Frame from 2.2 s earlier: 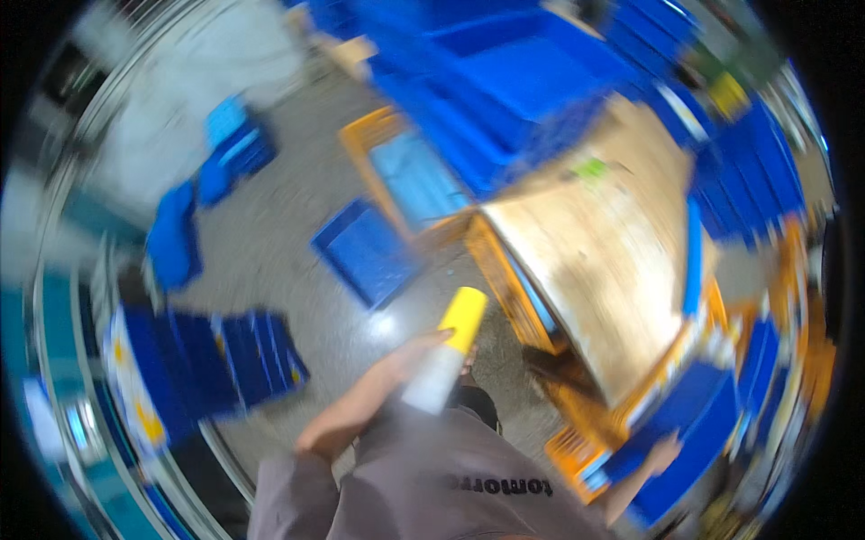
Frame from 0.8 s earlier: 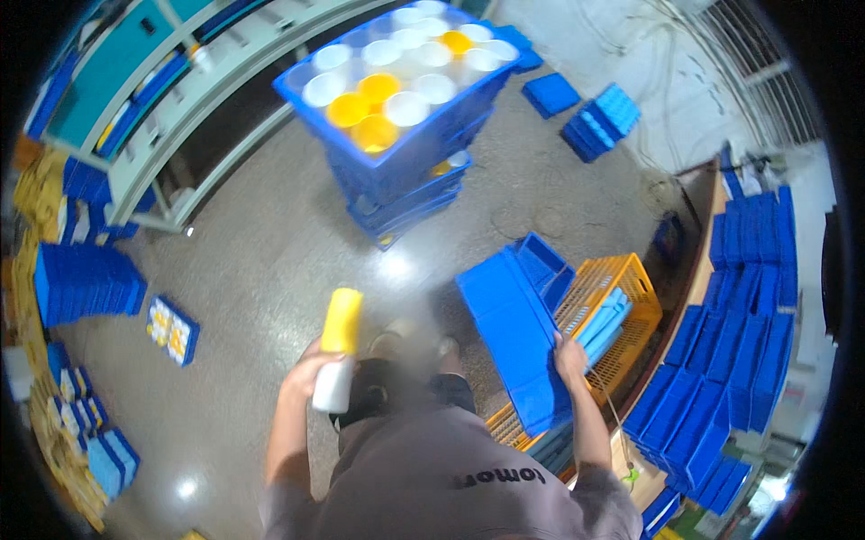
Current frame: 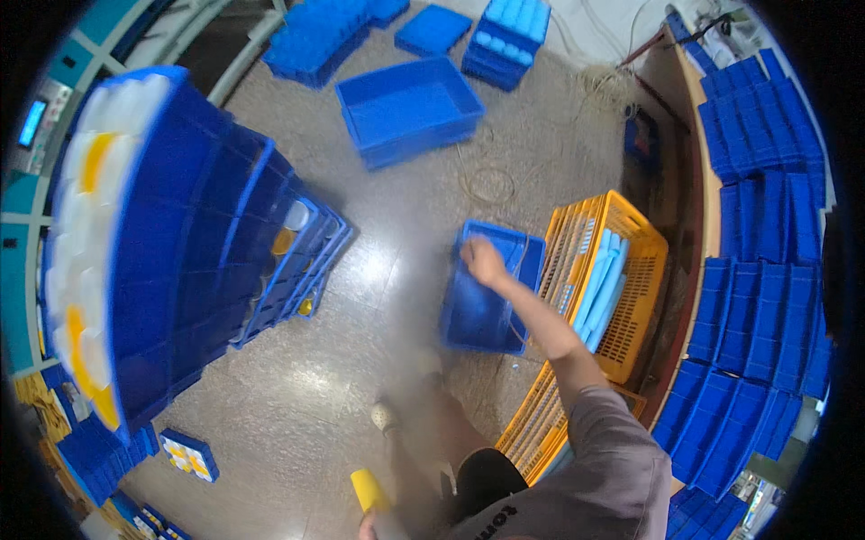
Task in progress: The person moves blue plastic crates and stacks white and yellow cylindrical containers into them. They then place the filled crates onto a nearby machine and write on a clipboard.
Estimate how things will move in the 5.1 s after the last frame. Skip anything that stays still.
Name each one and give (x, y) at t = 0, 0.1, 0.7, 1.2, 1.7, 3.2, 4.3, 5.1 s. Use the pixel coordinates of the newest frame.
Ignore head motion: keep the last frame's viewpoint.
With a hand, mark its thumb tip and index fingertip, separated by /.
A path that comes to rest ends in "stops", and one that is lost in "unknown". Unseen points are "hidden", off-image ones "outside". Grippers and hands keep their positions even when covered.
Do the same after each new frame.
blue plastic crate: (408, 111) (398, 79) stops
blue plastic crate: (492, 289) (492, 289) (483, 293) (455, 374) (277, 479) (107, 473) hidden hidden
blue plastic crate: (746, 463) (746, 463) (746, 463) (746, 463) (746, 463) (746, 463) (746, 463) (696, 515)
short stack of plastic cups: (376, 502) (381, 494) (389, 511) outside outside outside outside (741, 437)
left hand: (374, 505)/(393, 506) (379, 500)/(396, 503) (388, 517)/(397, 514) outside outside outside outside (732, 454)/(735, 432)
right hand: (464, 255)/(466, 249) (457, 312)/(466, 308) (471, 338)/(471, 333) (500, 353)/(489, 356) (188, 462)/(211, 450) (192, 517)/(191, 506) outside outside

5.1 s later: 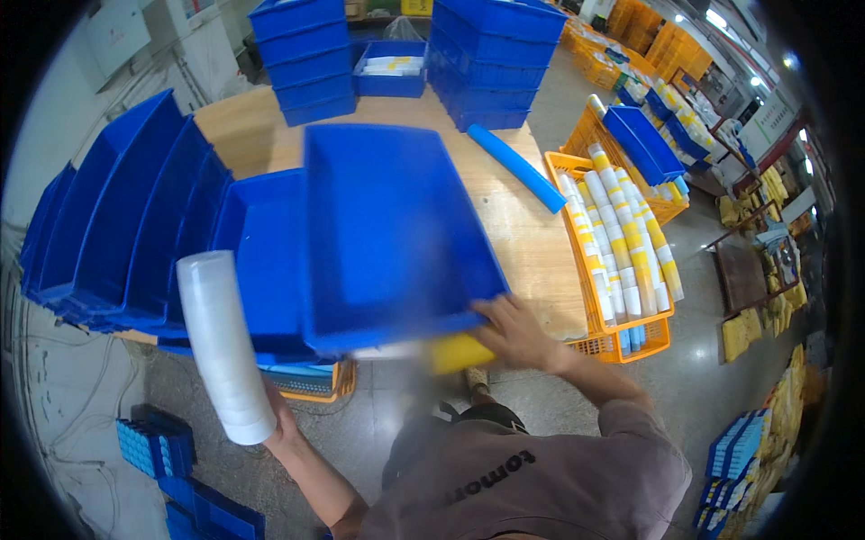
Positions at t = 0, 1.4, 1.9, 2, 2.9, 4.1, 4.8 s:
blue plastic crate: (392, 236) (487, 267) stops
short stack of plastic cups: (226, 347) (468, 238) (489, 251) (483, 270) (444, 239) hidden hidden
long stack of white and yellow cups: hidden hidden hidden hidden (628, 206) (590, 174) (460, 340)
yellow plastic cup: (459, 354) (512, 202) stops
left hand: (238, 392)/(230, 362) (464, 241)/(458, 237) (474, 256)/(474, 246) (461, 286)/(463, 266) (439, 237)/(436, 230) (564, 239)/(559, 243) (461, 257)/(483, 269)
right hand: (478, 345)/(467, 325) (469, 210)/(447, 223) (484, 251)/(478, 229) (487, 251)/(476, 241) (542, 247)/(522, 249) (586, 299)/(600, 278) (469, 238)/(447, 250)

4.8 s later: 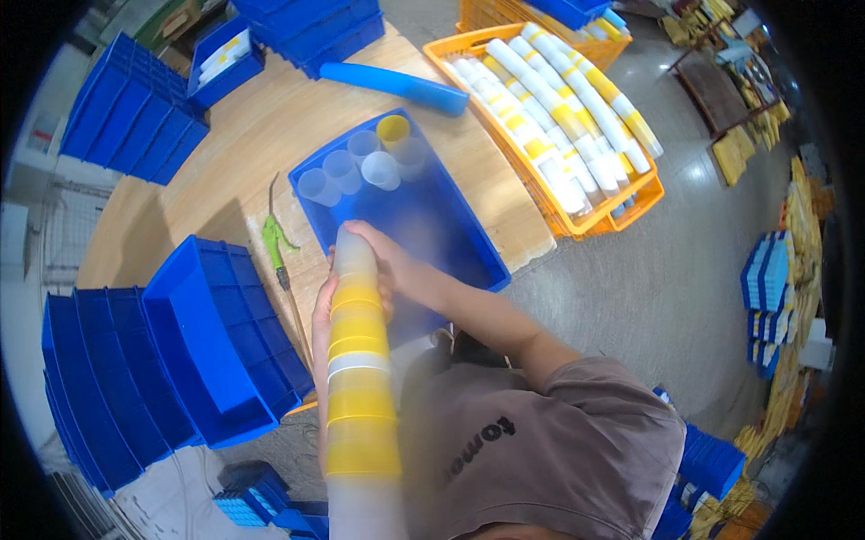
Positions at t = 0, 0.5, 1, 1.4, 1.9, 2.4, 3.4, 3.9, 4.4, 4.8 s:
long stack of white and yellow cups: (359, 385) (353, 364) (372, 365) (389, 365) (368, 391) (365, 413) (377, 401) (368, 340) (367, 366) (406, 444)
yellow plastic cup: hidden hidden hidden (385, 235) (384, 205) (397, 205) (394, 196) stops
yellow plastic cup: hidden hidden hidden hidden hidden hidden (395, 268) (442, 207) stops
white plastic cup: hidden hidden hidden hidden hidden hidden hidden (402, 253) (410, 225) (410, 225)
yellow plastic cup: hidden hidden hidden hidden hidden hidden hidden hidden (382, 298) (362, 276)
left hand: (331, 275)/(369, 266) (325, 263)/(364, 261) (345, 261)/(376, 264) (374, 252)/(404, 266) (341, 284)/(379, 284) (349, 310)/(385, 306) (374, 296)/(398, 311) (400, 268)/(426, 289) (399, 275)/(425, 293) (383, 324)/(422, 333)
right hand: (349, 222)/(335, 246) (351, 203)/(335, 224) (361, 213)/(350, 237) (391, 220)/(379, 231) (368, 253)/(363, 243) (380, 213)/(387, 225) (387, 250)/(381, 259) (404, 231)/(383, 243) (383, 263)/(371, 275) (420, 276)/(404, 282)

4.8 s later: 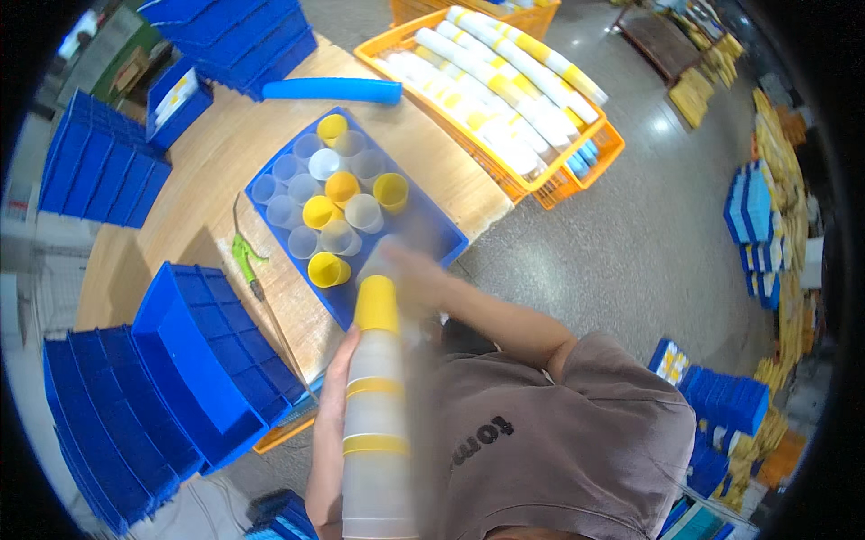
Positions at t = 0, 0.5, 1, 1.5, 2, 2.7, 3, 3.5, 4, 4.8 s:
long stack of white and yellow cups: (376, 412) (404, 408) (404, 427) (388, 431) (381, 432) (409, 405) (401, 418) (357, 425) (375, 430) (455, 401)
yellow plastic cup: hidden hidden hidden hidden hidden hidden hidden (401, 261) (401, 261) (420, 295)
translucent plastic cup: (385, 256) (411, 213) stops
translucent plastic cup: hidden hidden hidden hidden hidden (433, 237) (430, 239) (430, 239) (430, 239) (448, 269)
white plastic cup: hidden hidden hidden hidden hidden hidden hidden hidden (311, 331) (348, 311)
left hand: (345, 304)/(387, 308) (352, 327)/(387, 316) (348, 343)/(377, 337) (332, 360)/(369, 352) (335, 369)/(373, 358) (388, 320)/(411, 320) (380, 331)/(406, 330) (317, 376)/(351, 361) (318, 393)/(350, 376) (388, 436)/(397, 405)
right hand: (377, 256)/(366, 267) (379, 266)/(371, 295) (348, 302)/(343, 313) (351, 278)/(347, 297) (382, 315)/(366, 293) (446, 263)/(426, 224) (424, 311)/(386, 284) (379, 319)/(343, 280) (337, 349)/(313, 358) (377, 310)/(332, 299)

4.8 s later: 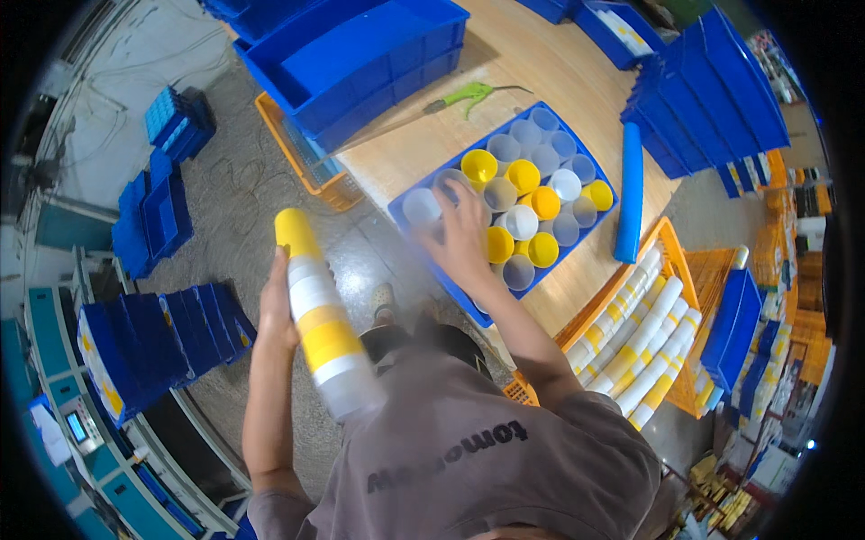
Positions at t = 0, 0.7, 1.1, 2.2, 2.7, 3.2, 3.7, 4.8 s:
blue plastic crate: (506, 212) (464, 232) (238, 304) hidden hidden hidden hidden hidden
blue plastic crate: (354, 54) (354, 54) (354, 54) (354, 54) (358, 48) (423, 80) (527, 197) (527, 197)
blue plastic crate: hidden hidden hidden hidden hidden (343, 22) (369, 68) (419, 105)
long stack of white and yellow cups: (324, 317) (606, 242) (587, 236) (493, 252) (493, 129) (556, 145) (571, 279) (436, 136)
green air blow gun: (469, 94) (469, 94) (469, 94) (469, 94) (469, 94) (469, 94) (469, 94) (394, 31)
yellow plastic cup: (596, 196) (566, 223) (272, 227) hidden hidden hidden hidden hidden
white plastic cup: (564, 185) (528, 214) (235, 252) hidden hidden hidden hidden hidden
yellow plastic cup: (543, 204) (502, 230) (233, 285) hidden hidden hidden hidden hidden
yellow plastic cup: (522, 177) (480, 202) (205, 275) hidden hidden hidden hidden hidden
yellow plastic cup: (542, 250) (496, 280) (266, 327) hidden hidden hidden hidden hidden
white plastic cup: (519, 223) (473, 251) (231, 317) hidden hidden hidden hidden hidden
yellow plastic cup: (478, 167) (438, 188) (182, 298) hidden hidden hidden hidden hidden
yellow plastic cup: (496, 244) (444, 273) (233, 351) hidden hidden hidden hidden hidden
yellow plastic cup: (438, 284) (406, 299) (223, 384) hidden hidden hidden hidden hidden
translucent plastic cup: (518, 273) (467, 303) (265, 362) hidden hidden hidden hidden hidden
translucent plastic cup: (461, 312) (434, 326) (261, 396) hidden hidden hidden hidden hidden
white plastic cup: (422, 207) (382, 225) (183, 354) hidden hidden hidden hidden hidden
left hand: (286, 247)/(319, 256) (399, 260)/(393, 266) (218, 374)/(218, 370) (244, 294)/(238, 285) (258, 85)/(270, 76) (295, 152)/(304, 146) (448, 137)/(453, 114) (379, 66)/(383, 49)
right hand: (421, 237)/(435, 191) (590, 267)/(620, 252) (568, 265)/(600, 248) (471, 268)/(521, 253) (449, 146)/(493, 148) (536, 163)/(574, 145) (550, 276)/(610, 272) (425, 128)/(475, 124)

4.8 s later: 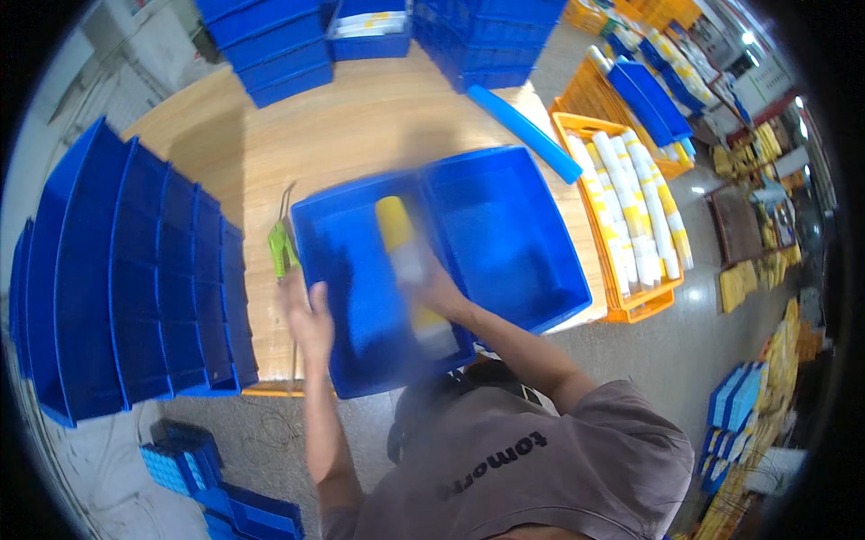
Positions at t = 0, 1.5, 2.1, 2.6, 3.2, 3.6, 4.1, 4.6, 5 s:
long stack of white and yellow cups: (412, 277) (474, 277) (498, 257) (491, 265) (465, 279) (489, 271) (471, 309) (516, 273) (482, 278)
white plastic cup: hidden (468, 220) (454, 192) stops
translucent plastic cup: hidden hidden (497, 212) (511, 194) stops
yellow plastic cup: hidden hidden hidden hidden (466, 254) (495, 247) (491, 254) (461, 219) (461, 219)
left hand: (316, 288)/(296, 271) (478, 238)/(486, 258) (492, 237)/(507, 250) (485, 255)/(496, 269) (473, 267)/(469, 288) (491, 298)/(481, 288) (462, 335)/(459, 338) (494, 295)/(492, 309) (471, 276)/(455, 287)
right hand: (400, 282)/(418, 235) (466, 203)/(447, 222) (508, 216)/(486, 227) (491, 218)/(471, 233) (469, 238)/(450, 251) (498, 235)/(481, 245) (509, 230)/(491, 234) (530, 237)/(499, 253) (530, 237)/(503, 248)

